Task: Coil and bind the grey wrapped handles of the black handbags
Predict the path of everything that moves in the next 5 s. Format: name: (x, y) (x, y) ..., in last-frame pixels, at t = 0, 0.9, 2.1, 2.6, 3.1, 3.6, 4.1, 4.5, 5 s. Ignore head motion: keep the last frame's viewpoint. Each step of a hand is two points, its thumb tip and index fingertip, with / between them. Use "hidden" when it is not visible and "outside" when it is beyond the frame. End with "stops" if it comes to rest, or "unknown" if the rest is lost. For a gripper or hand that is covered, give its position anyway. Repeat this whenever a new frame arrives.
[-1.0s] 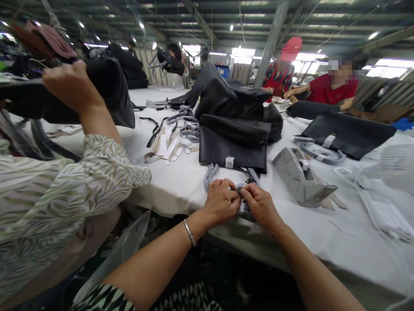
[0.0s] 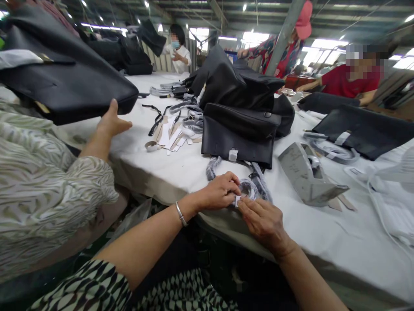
left hand: (235, 196)/(242, 197) (239, 207)/(240, 199) (238, 206)/(243, 198) (237, 206)/(242, 198) (240, 209)/(240, 199) (238, 209)/(239, 200) (237, 208)/(239, 200) (240, 208)/(240, 201) (243, 197)/(237, 202)
right hand: (245, 211)/(236, 206) (265, 219)/(252, 210) (349, 174)/(355, 180) (337, 198)/(340, 206) (249, 206)/(245, 214) (241, 207)/(239, 215) (240, 207)/(241, 217) stops

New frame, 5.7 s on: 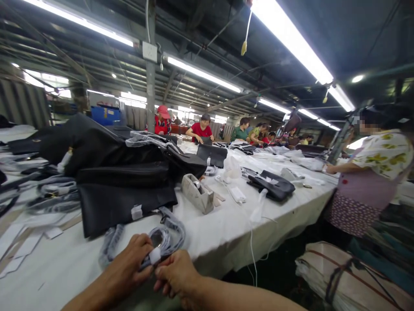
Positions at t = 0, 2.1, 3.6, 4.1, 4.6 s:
black handbag with grey wrapped handles: (126, 197) (126, 198) (111, 194) (178, 97) (221, 145)
coiled grey wrapped strap: (159, 240) (150, 243) hidden (147, 175) hidden
right hand: (159, 274)/(158, 276) (165, 242)/(172, 239) (146, 183)/(152, 182) (209, 109)/(205, 111) (192, 149)/(195, 147)

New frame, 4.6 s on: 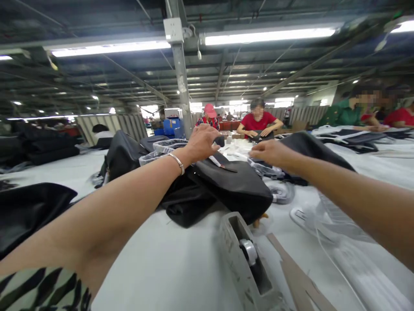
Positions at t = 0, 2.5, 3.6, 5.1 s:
black handbag with grey wrapped handles: (310, 151) (253, 161) stops
black handbag with grey wrapped handles: (233, 183) (174, 257) (162, 198) (165, 203)
right hand: (235, 165)/(241, 159) (190, 304)/(205, 296) (184, 210)/(192, 193) outside

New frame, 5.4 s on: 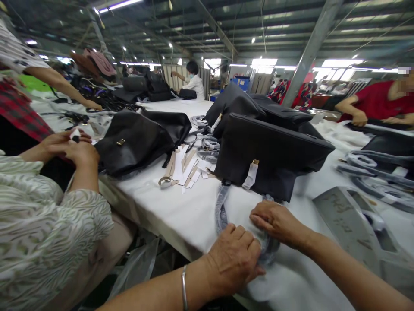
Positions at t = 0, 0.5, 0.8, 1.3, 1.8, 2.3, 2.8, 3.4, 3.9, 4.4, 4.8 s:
left hand: (265, 277)/(255, 251) (220, 207)/(215, 195) (229, 209)/(226, 209) (234, 182)/(230, 183) (250, 264)/(254, 232) (239, 267)/(230, 238) (227, 246)/(230, 241) (225, 249)/(233, 243) (240, 281)/(246, 260) (239, 256)/(240, 253) (241, 259)/(240, 255)
right hand: (252, 219)/(257, 226) (212, 242)/(224, 234) (223, 243)/(225, 244) (223, 254)/(225, 259) (265, 237)/(254, 225) (264, 272)/(266, 272) (265, 269)/(268, 275) (263, 277)/(259, 269) (274, 288)/(261, 251) (271, 264)/(281, 267) (260, 272)/(257, 259)

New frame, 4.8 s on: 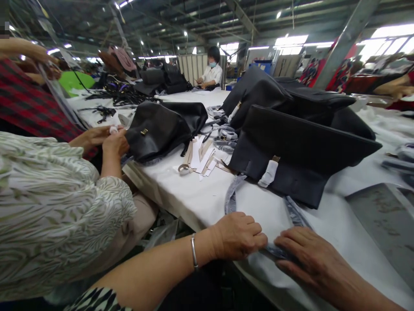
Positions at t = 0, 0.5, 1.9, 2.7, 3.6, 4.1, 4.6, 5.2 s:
black handbag with grey wrapped handles: (294, 154) (286, 154) (301, 154) (301, 155) (302, 150) (303, 155) (300, 158) (286, 174)
left hand: (260, 246)/(258, 243) (267, 255)/(257, 245) (249, 256)/(251, 257) (253, 228)/(247, 232) (255, 229)/(250, 231) (246, 234)/(253, 222) (220, 227)/(225, 230) (219, 250)/(227, 251)
right hand: (281, 262)/(278, 249) (279, 258)/(274, 250) (364, 180)/(350, 186) (356, 159)/(344, 166) (342, 183)/(332, 191) (340, 190)/(329, 195) (325, 190)/(316, 197) (250, 284)/(246, 287)

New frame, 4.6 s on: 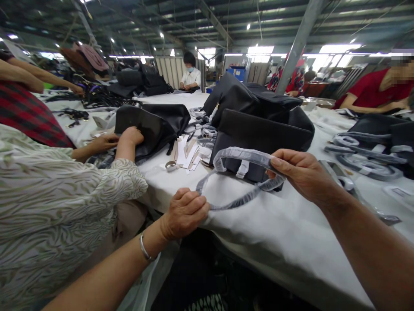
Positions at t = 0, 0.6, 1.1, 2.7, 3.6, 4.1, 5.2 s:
black handbag with grey wrapped handles: (259, 143) (250, 154) (249, 156) (272, 147) (275, 146) (273, 145) (270, 148)
coiled grey wrapped strap: hidden hidden hidden (216, 138) (267, 192) (278, 206) (267, 200)
left hand: (205, 205)/(209, 207) (205, 224)/(212, 223) (197, 231)/(205, 225) (212, 135)/(213, 134) (259, 198)/(257, 197) (269, 219)/(274, 215) (257, 241)/(263, 237)
right hand: (269, 160)/(268, 167) (228, 234)/(227, 239) (221, 230)/(222, 233) (287, 154)/(303, 141) (264, 235)/(268, 237) (310, 206)/(301, 200) unknown

